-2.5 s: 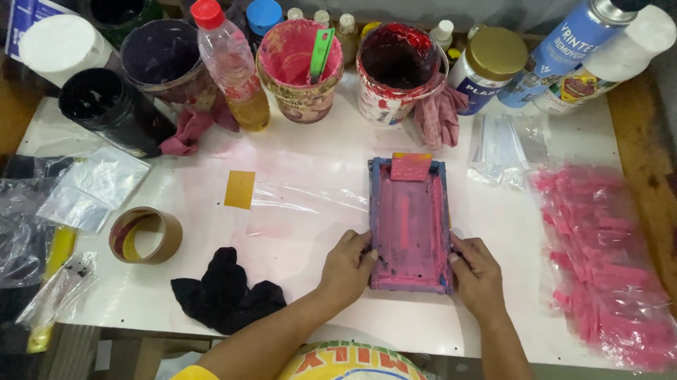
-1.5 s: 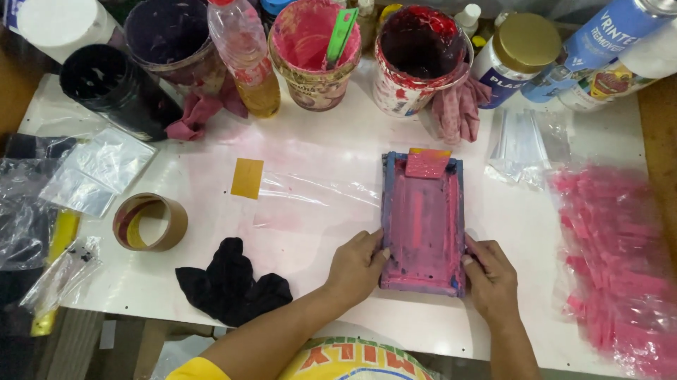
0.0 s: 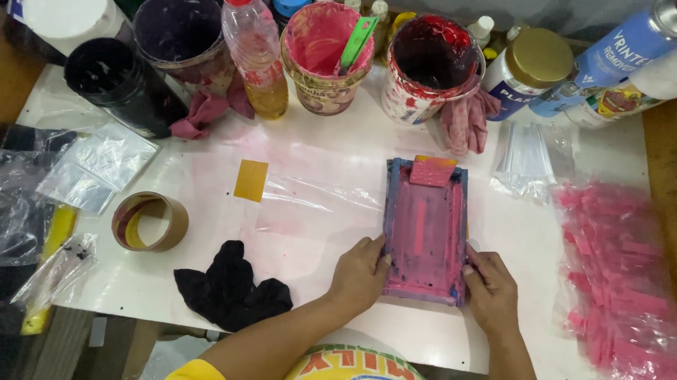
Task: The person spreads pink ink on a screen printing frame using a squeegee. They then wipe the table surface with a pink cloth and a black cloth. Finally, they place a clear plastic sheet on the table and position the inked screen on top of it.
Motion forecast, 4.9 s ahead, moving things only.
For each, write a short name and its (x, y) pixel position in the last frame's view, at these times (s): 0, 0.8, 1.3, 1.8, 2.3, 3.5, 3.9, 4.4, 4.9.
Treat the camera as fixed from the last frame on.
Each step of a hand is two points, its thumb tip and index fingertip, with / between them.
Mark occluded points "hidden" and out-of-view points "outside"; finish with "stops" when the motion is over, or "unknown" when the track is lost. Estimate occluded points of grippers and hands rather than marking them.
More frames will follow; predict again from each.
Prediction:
left hand: (385, 256)/(390, 241) (385, 259)/(391, 245) (387, 259)/(378, 227) (346, 253)/(352, 233) (354, 277)/(359, 259) (388, 279)/(384, 275) (390, 276)/(385, 257) (387, 276)/(382, 275) (386, 278)/(389, 243)
right hand: (468, 268)/(468, 246) (468, 270)/(469, 243) (468, 270)/(469, 243) (484, 271)/(482, 249) (479, 269)/(474, 254) (472, 271)/(467, 259) (476, 271)/(468, 256) (470, 273)/(464, 260) (468, 274)/(465, 251)

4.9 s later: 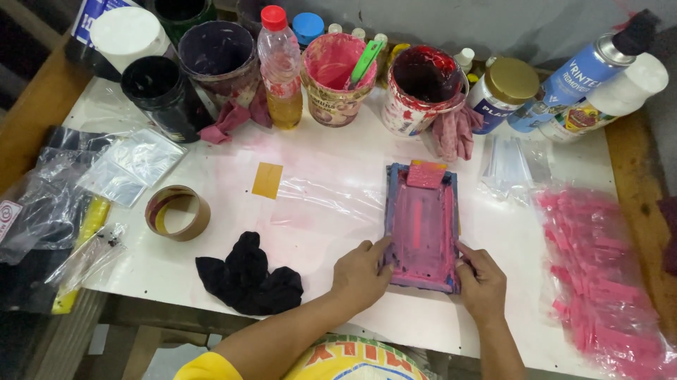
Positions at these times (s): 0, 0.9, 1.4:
left hand: (388, 265)/(390, 235) (397, 263)/(393, 237) (321, 241)/(310, 215)
right hand: (461, 264)/(458, 243) (463, 264)/(461, 244) (490, 260)/(489, 245)

